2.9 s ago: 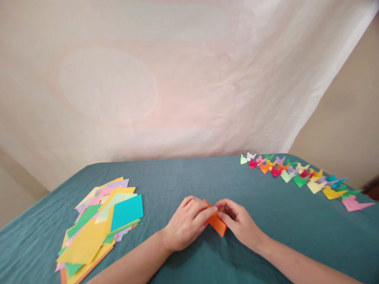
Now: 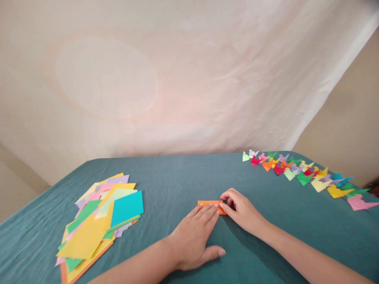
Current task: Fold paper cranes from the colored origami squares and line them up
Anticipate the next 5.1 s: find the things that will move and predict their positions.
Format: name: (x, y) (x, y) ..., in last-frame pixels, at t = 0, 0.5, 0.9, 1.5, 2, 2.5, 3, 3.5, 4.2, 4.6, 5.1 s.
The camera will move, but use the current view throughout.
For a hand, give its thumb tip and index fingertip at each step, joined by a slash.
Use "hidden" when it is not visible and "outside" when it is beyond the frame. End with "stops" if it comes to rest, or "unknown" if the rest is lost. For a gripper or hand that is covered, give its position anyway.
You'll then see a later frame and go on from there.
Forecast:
right hand: (223, 204)/(221, 201) (222, 204)/(219, 205) (222, 205)/(220, 205) (223, 206)/(223, 204) (223, 207)/(221, 206) (223, 207)/(221, 205) (223, 207)/(221, 206) (223, 207)/(221, 205) (219, 214)/(211, 205) (219, 215)/(212, 206) (220, 217)/(212, 214)

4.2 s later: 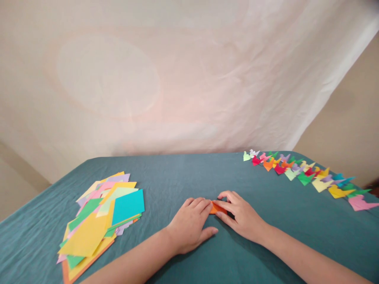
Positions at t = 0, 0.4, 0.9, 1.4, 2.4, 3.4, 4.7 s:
left hand: (220, 231)/(217, 207) (219, 230)/(217, 207) (218, 231)/(217, 207) (219, 234)/(217, 208) (219, 236)/(216, 208) (218, 236)/(217, 209) (206, 238)/(200, 220)
right hand: (220, 213)/(212, 204) (220, 214)/(213, 205) (221, 216)/(213, 213) (220, 223)/(213, 215) (233, 223)/(226, 222) (226, 218)/(214, 211) (224, 217)/(215, 212)

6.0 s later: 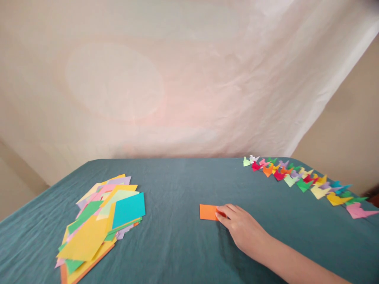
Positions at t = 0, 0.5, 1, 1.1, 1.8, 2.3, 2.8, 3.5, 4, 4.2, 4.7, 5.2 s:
right hand: (227, 222)/(216, 216) (226, 216)/(217, 217) (214, 219)/(210, 204) (214, 219)/(211, 205) (214, 203)/(216, 210) (221, 202)/(220, 193) (220, 203)/(220, 197) (221, 200)/(219, 198) (221, 199)/(218, 199) (221, 199)/(218, 199) (221, 198)/(218, 199) (218, 206)/(216, 200)

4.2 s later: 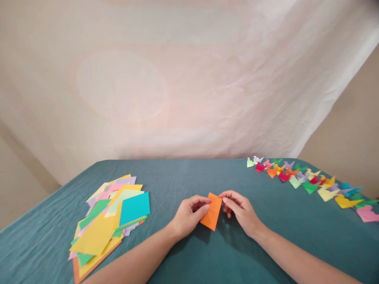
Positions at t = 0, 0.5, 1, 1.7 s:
right hand: (224, 199)/(221, 199) (224, 199)/(220, 199) (220, 206)/(218, 200) (221, 205)/(217, 202)

